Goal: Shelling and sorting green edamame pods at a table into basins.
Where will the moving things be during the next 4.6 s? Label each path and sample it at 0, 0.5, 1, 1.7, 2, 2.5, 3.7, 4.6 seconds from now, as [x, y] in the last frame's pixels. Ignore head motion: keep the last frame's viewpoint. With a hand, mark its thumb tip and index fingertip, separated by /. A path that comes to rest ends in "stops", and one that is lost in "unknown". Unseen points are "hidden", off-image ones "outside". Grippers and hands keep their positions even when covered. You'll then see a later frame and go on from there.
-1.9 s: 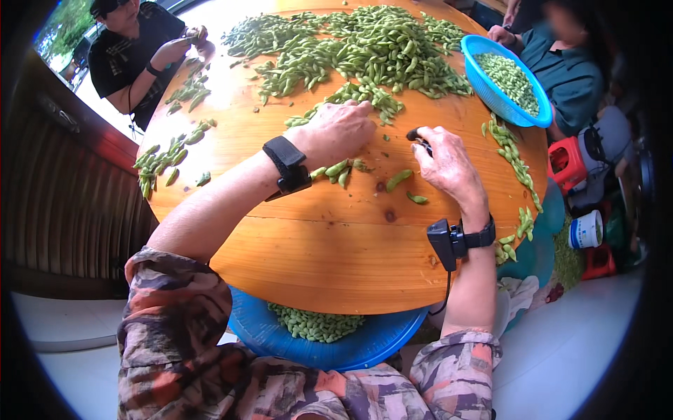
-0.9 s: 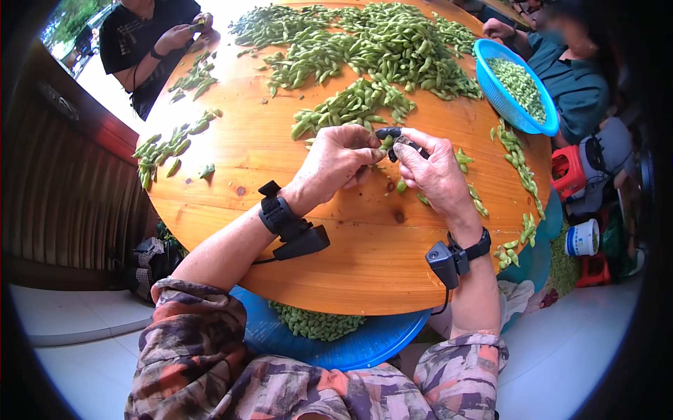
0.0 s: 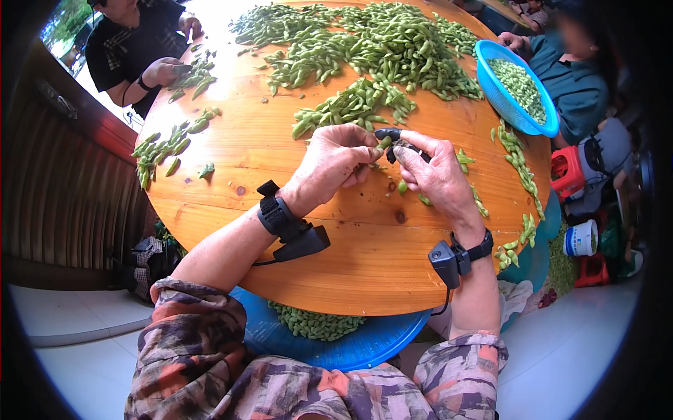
small black shelling tool: [411, 150] [415, 149] [406, 142] [405, 145] [405, 147] [400, 158] [402, 158] [406, 156]
green edamame pod: [384, 144] [389, 148] [388, 139] [387, 137] [388, 143] hidden [376, 157] [380, 139]
left hand: [379, 150]/[377, 150] [373, 151]/[376, 146] [376, 139]/[378, 139] [376, 138]/[370, 128] [375, 142]/[377, 130] [378, 149]/[379, 137] [370, 146]/[379, 141] [359, 126]/[374, 121]
right hand: [397, 155]/[385, 143] [407, 152]/[391, 142] [405, 140]/[387, 136] [393, 142]/[381, 138] [400, 148]/[384, 142] [388, 158]/[374, 159] [392, 155]/[385, 150] [396, 152]/[392, 138]

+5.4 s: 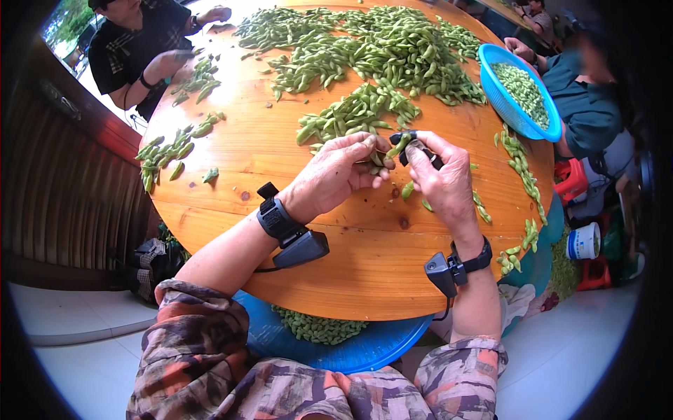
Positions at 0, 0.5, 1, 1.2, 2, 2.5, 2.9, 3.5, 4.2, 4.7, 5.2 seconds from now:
small black shelling tool: [425, 153] [410, 160] [447, 155] [441, 149] [427, 146] [422, 155] [453, 138] [441, 144] [414, 158] [402, 160] [402, 158]
green edamame pod: [399, 146] [390, 150] [371, 166] [377, 166] [403, 160] [397, 166] hidden hidden hidden hidden hidden
left hand: [372, 140]/[388, 145] [384, 152]/[392, 154] [369, 144]/[391, 149] [378, 142]/[400, 153] [390, 162]/[403, 163] [390, 165]/[396, 165] [395, 199]/[401, 202] [316, 349]/[320, 341] [358, 164]/[351, 157] [373, 160]/[375, 169] [372, 158]/[373, 165]
right hand: [410, 149]/[402, 146] [396, 159]/[393, 148] [436, 149]/[436, 140] [425, 150]/[425, 130] [407, 148]/[403, 126] [405, 155]/[404, 135] [434, 138]/[430, 131] [432, 138]/[434, 134] [406, 160]/[394, 148] [395, 161]/[381, 154] [399, 158]/[382, 147]

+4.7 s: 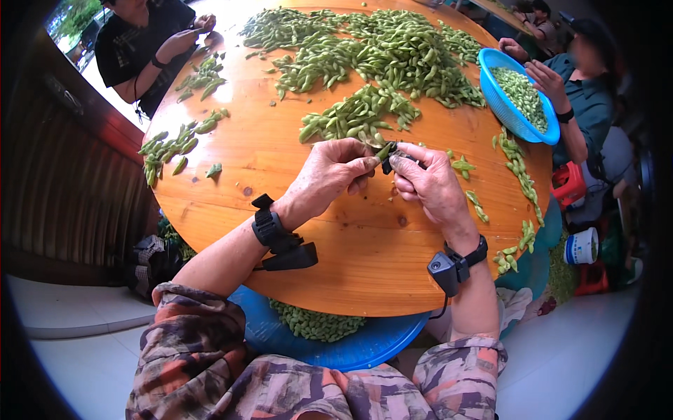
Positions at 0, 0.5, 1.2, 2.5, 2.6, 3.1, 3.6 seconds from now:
small black shelling tool: [402, 159] [401, 157] [402, 160] [416, 164] [419, 163] [418, 162] [409, 160]
green edamame pod: [383, 153] [382, 154] [383, 174] [390, 177] [391, 177] [389, 166] [380, 168]
left hand: [373, 159]/[375, 167] [372, 156]/[373, 163] [375, 173]/[382, 182] [389, 182]/[394, 191] [388, 180]/[391, 191] [383, 173]/[380, 173] [378, 170]/[379, 160]
right hand: [394, 159]/[381, 153] [399, 157]/[382, 146] [388, 163]/[372, 154] [393, 165]/[387, 154] [396, 169]/[388, 155] [398, 160]/[394, 141] [391, 157]/[382, 147]

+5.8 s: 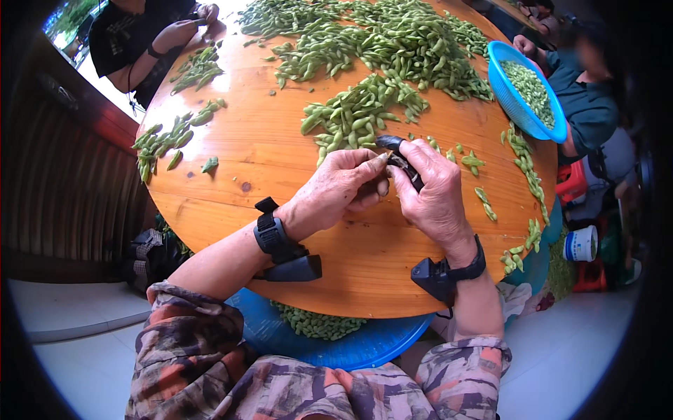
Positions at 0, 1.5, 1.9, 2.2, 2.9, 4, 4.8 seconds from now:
small black shelling tool: [406, 170] [449, 148] [444, 148] [438, 149] [417, 150] [410, 159] [414, 163]
green edamame pod: hidden hidden hidden hidden [400, 138] [384, 147] [386, 148]
left hand: [380, 155]/[388, 174] [401, 267]/[401, 280] [351, 134]/[355, 128] [362, 121]/[362, 114] [389, 142]/[383, 136] [384, 153]/[383, 143] [374, 142]/[382, 132]
right hand: [396, 166]/[392, 142] [440, 148]/[436, 135] [440, 145]/[439, 135] [431, 144]/[422, 132] [415, 150]/[398, 141] [402, 161]/[391, 147] [399, 161]/[399, 131]

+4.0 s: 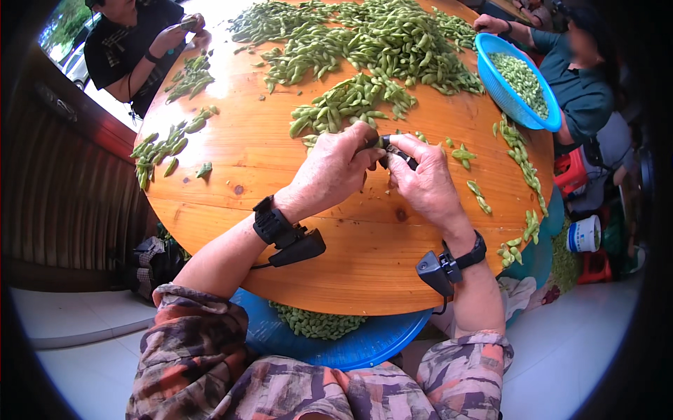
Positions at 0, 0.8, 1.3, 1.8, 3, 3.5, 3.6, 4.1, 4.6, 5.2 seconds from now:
small black shelling tool: [400, 155] [402, 159] [423, 145] [444, 146] [418, 146] [413, 149] [413, 149] [408, 144] [406, 144] [411, 149]
green edamame pod: [373, 145] [374, 145] [396, 149] hidden hidden hidden hidden hidden hidden hidden
left hand: [374, 151]/[372, 142] [362, 140]/[370, 130] [386, 166]/[399, 168] [350, 132]/[366, 127] [388, 150]/[381, 142] [381, 148]/[379, 149] [381, 148]/[378, 149] [373, 144]/[372, 145] [374, 145]/[374, 145] [385, 153]/[384, 158]
right hand: [391, 158]/[380, 144] [387, 158]/[385, 127] [411, 148]/[405, 117] [433, 146]/[428, 137] [402, 140]/[391, 138] [400, 147]/[385, 134] [400, 147]/[385, 133] [404, 145]/[385, 132] [405, 142]/[387, 132] [396, 148]/[382, 138]

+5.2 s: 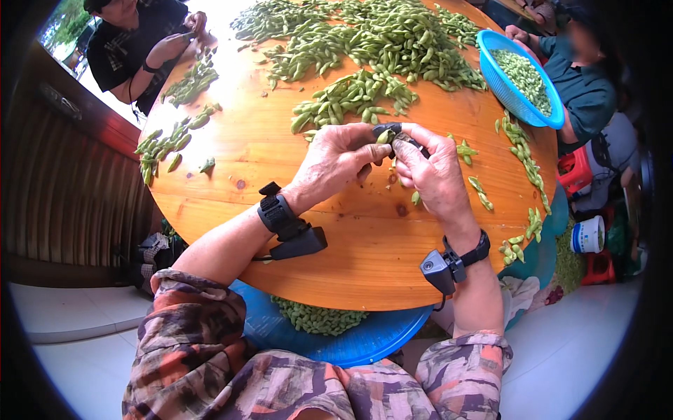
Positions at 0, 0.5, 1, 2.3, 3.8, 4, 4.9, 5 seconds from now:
small black shelling tool: [411, 144] [418, 139] [415, 137] [438, 140] [408, 143] [405, 143] [399, 147] [393, 149]
green edamame pod: [384, 139] [384, 148] [389, 157] hidden hidden hidden hidden hidden
left hand: [385, 148]/[385, 153] [383, 145]/[384, 161] [382, 145]/[391, 153] [372, 210]/[399, 214] [372, 133]/[375, 142] [376, 140]/[374, 150] [366, 141]/[370, 139] [368, 143]/[365, 142]
right hand: [397, 143]/[382, 133] [396, 141]/[386, 127] [400, 145]/[387, 127] [428, 136]/[424, 136] [395, 144]/[381, 130] [394, 144]/[380, 130] [391, 146]/[376, 140] [386, 149]/[373, 147]

